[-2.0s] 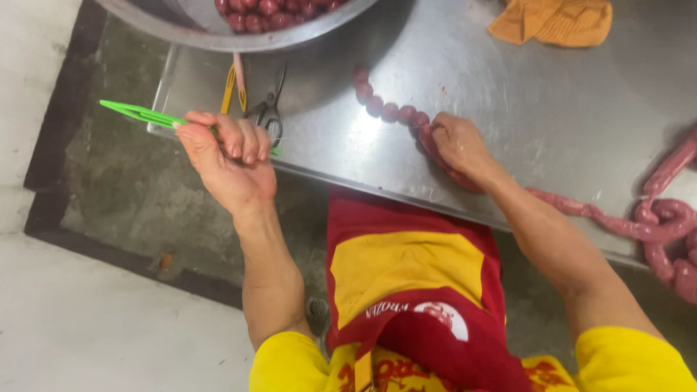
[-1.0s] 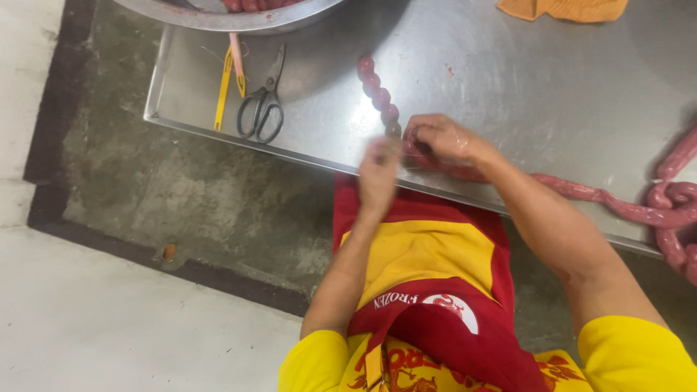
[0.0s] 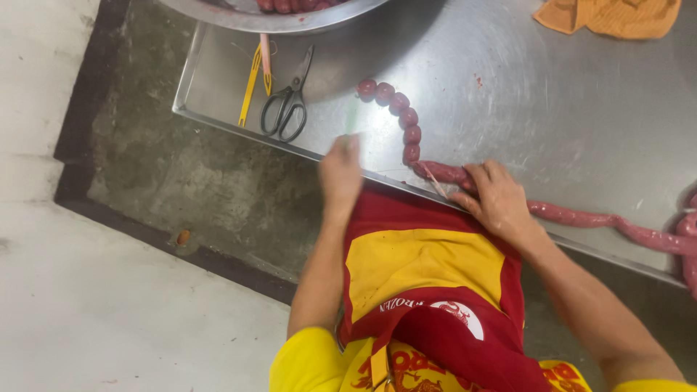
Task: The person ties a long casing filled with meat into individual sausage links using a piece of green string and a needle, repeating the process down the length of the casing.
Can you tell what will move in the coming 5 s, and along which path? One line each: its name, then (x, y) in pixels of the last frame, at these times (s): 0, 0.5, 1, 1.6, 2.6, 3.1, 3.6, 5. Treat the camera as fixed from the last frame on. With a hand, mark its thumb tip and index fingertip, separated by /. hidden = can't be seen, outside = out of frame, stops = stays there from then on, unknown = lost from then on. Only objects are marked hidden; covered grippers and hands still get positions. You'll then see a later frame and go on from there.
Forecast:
green netting needle with string: (348, 139) (428, 39) (339, 118) (339, 118) (339, 118) (379, 102) (314, 138) (385, 138)
chain of tied sausage links: (404, 110) (439, 42) (409, 55) stops
long meat-filled casing: (561, 215) (580, 219) (574, 219) (562, 219) (546, 183) (571, 183) (581, 199) (544, 165)
left hand: (354, 139)/(355, 138) (426, 41)/(431, 36) (376, 128)/(375, 111) (426, 70)/(439, 78) (407, 71)/(412, 61) (374, 128)/(374, 112) (335, 151)/(334, 137) (390, 126)/(395, 112)
right hand: (455, 195)/(464, 168) (433, 143)/(427, 131) (482, 195)/(499, 187) (516, 216)/(543, 210) (653, 244)/(684, 241) (446, 132)/(444, 106) (376, 134)/(362, 118) (421, 126)/(413, 121)

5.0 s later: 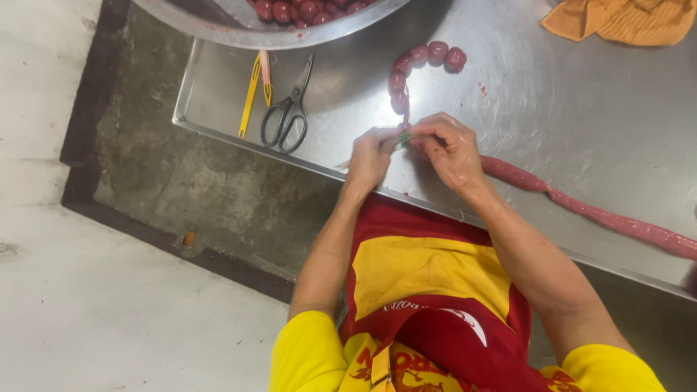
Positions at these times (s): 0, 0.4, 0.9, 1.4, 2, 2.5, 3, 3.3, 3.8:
green netting needle with string: (387, 147) (381, 126) (384, 131) (410, 181) (322, 184) (483, 121) (382, 134) (392, 117) (319, 335)
chain of tied sausage links: (405, 63) (405, 63) (405, 63) (405, 63) (405, 63) (428, 71) (414, 74) (409, 80) (414, 91)
long meat-filled casing: (550, 193) (553, 192) (555, 194) (556, 199) (566, 201) (609, 200) (579, 190) (566, 194) (562, 195)
left hand: (391, 135)/(397, 120) (386, 118)/(391, 103) (396, 150)/(408, 145) (423, 196)/(438, 183) (320, 210)/(322, 203) (461, 135)/(462, 128) (377, 150)/(387, 135) (406, 134)/(405, 122) (349, 308)/(362, 305)
right hand: (423, 138)/(415, 132) (412, 149)/(423, 132) (410, 151)/(422, 147) (416, 149)/(427, 146) (445, 160)/(456, 151) (436, 167)/(442, 142) (441, 170)/(439, 150) (423, 169)/(429, 153) (420, 173)/(437, 167)

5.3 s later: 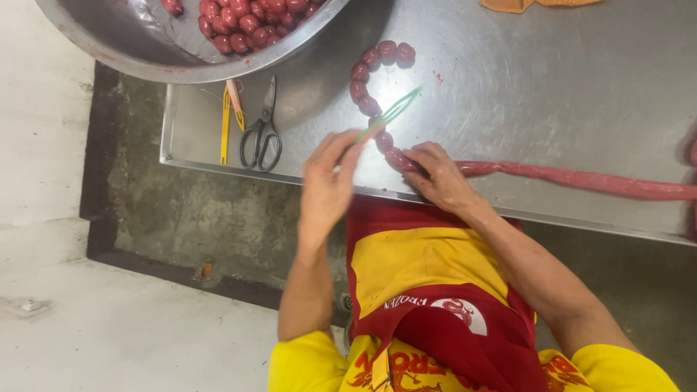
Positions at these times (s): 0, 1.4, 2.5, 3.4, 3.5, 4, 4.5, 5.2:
green netting needle with string: (377, 127) (338, 193) (310, 181) (371, 258) (356, 239) (360, 213) (462, 122) (408, 169)
chain of tied sausage links: (359, 91) (368, 107) (370, 105) (368, 105) (369, 104) (373, 102) (376, 97) (368, 100)
long meat-filled casing: (539, 173) (549, 173) (542, 184) (539, 181) (540, 181) (556, 185) (563, 184) (549, 187)
left hand: (364, 158)/(369, 143) (336, 204)/(336, 184) (333, 180)/(334, 168) (394, 255)/(397, 248) (381, 245)/(385, 239) (371, 201)/(367, 180) (457, 137)/(448, 127) (408, 176)/(409, 155)
right hand: (410, 177)/(405, 156) (422, 168)/(426, 154) (412, 185)/(409, 163) (402, 178)/(414, 171) (402, 176)/(412, 169) (430, 177)/(437, 161) (422, 188)/(415, 162) (415, 185)/(416, 168)

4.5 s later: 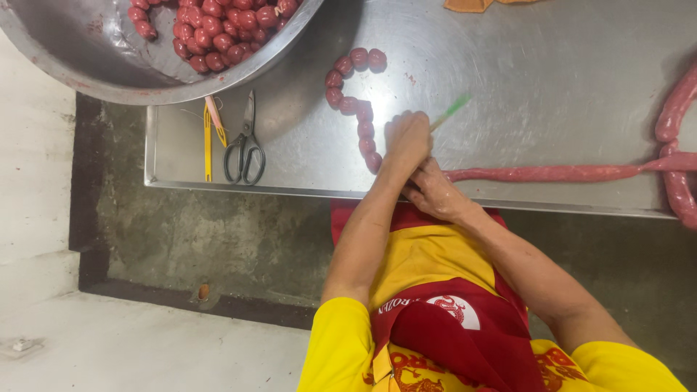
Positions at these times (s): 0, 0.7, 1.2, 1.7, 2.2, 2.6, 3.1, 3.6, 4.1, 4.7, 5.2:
green netting needle with string: (438, 122) (387, 172) (379, 220) (338, 220) (401, 159) (428, 119) (342, 175) (372, 192) (295, 313) (190, 249) (363, 187)
chain of tied sausage links: (350, 106) (341, 109) (346, 106) (355, 107) (357, 109) (355, 82) (348, 88) (349, 87) (344, 93) (355, 99) (343, 103)
long meat-filled casing: (539, 173) (525, 177) (527, 174) (537, 173) (540, 182) (532, 180) (521, 184) (524, 181) (517, 178) (528, 182) (525, 185)
left hand: (434, 137)/(424, 128) (387, 179)/(387, 159) (392, 229)/(394, 222) (342, 213)/(341, 202) (386, 173)/(378, 158) (422, 135)/(407, 118) (343, 173)/(344, 159) (377, 190)/(379, 180) (319, 317)/(339, 302) (209, 258)/(209, 246) (359, 199)/(357, 180)
right hand: (405, 190)/(395, 164) (397, 187)/(396, 171) (393, 192)/(397, 180) (412, 171)/(415, 167) (408, 171)/(412, 164) (396, 182)/(386, 158) (398, 179)/(388, 162) (386, 175)/(394, 163) (382, 166)/(389, 153) (404, 166)/(413, 173) (393, 164)/(392, 162)

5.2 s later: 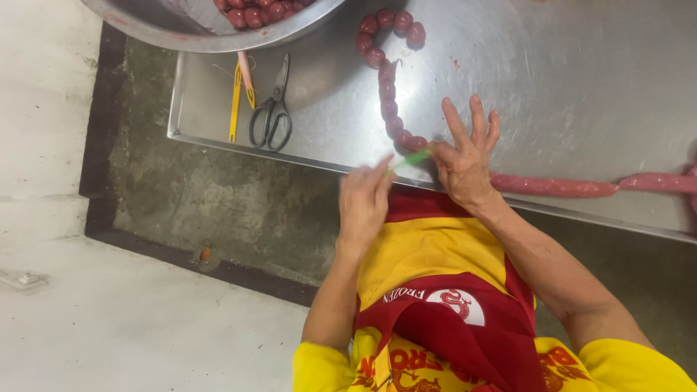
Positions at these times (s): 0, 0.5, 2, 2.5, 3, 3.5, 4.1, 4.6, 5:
green netting needle with string: (394, 168) (214, 173) (472, 139) (367, 196) (410, 159) (442, 196) (328, 110) stops
black-handled scissors: (274, 106) (274, 106) (274, 106) (274, 106) (274, 106) (274, 106) (274, 106) (318, 114) (412, 192)
chain of tied sausage links: (387, 76) (382, 80) (385, 62) (385, 70) (371, 53) (373, 81) (372, 69) (380, 76) (380, 81)
long meat-filled casing: (566, 188) (572, 184) (577, 175) (577, 185) (579, 161) (561, 182) (554, 184) (584, 178) (575, 184)
left hand: (388, 179)/(389, 160) (229, 172)/(250, 189) (468, 155)/(472, 134) (385, 213)/(398, 216) (405, 175)/(408, 162) (442, 207)/(448, 204) (316, 116)/(310, 106) (319, 140)/(309, 121) (400, 231)/(414, 194)
right hand: (428, 149)/(427, 147) (437, 151)/(436, 154) (446, 135)/(444, 138) (440, 146)/(445, 144) (466, 140)/(467, 113) (433, 138)/(424, 154) (435, 146)/(436, 142) (462, 136)/(448, 143) (460, 154)/(448, 145)

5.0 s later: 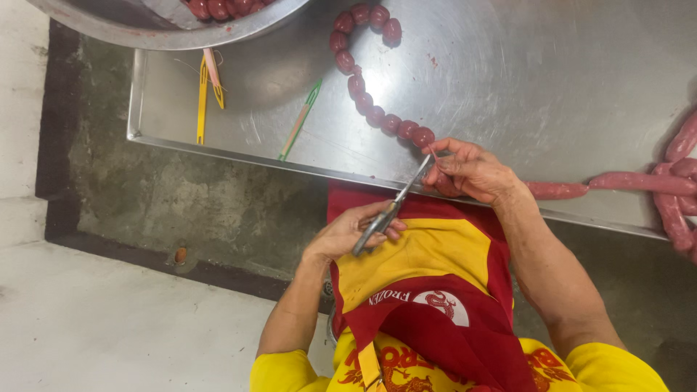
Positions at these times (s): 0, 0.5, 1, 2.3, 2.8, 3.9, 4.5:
black-handled scissors: (394, 205) (303, 171) (230, 96) (252, 105) stops
chain of tied sausage links: (357, 87) (342, 79) (329, 79) hidden hidden hidden hidden
long meat-filled casing: (555, 191) (529, 186) (529, 186) (516, 193) (473, 145) (481, 144) (453, 140)
left hand: (384, 242)/(397, 202) (321, 181)/(314, 150) (246, 118)/(237, 99) (494, 204)/(500, 181) (369, 113)/(369, 104) (335, 63)/(348, 58) (522, 151)/(534, 134)
right hand: (442, 160)/(429, 151) (424, 110)/(426, 85) (347, 114)/(338, 104) (585, 197)/(606, 184) (532, 186)/(549, 158) (521, 176)/(543, 172) (681, 228)/outside

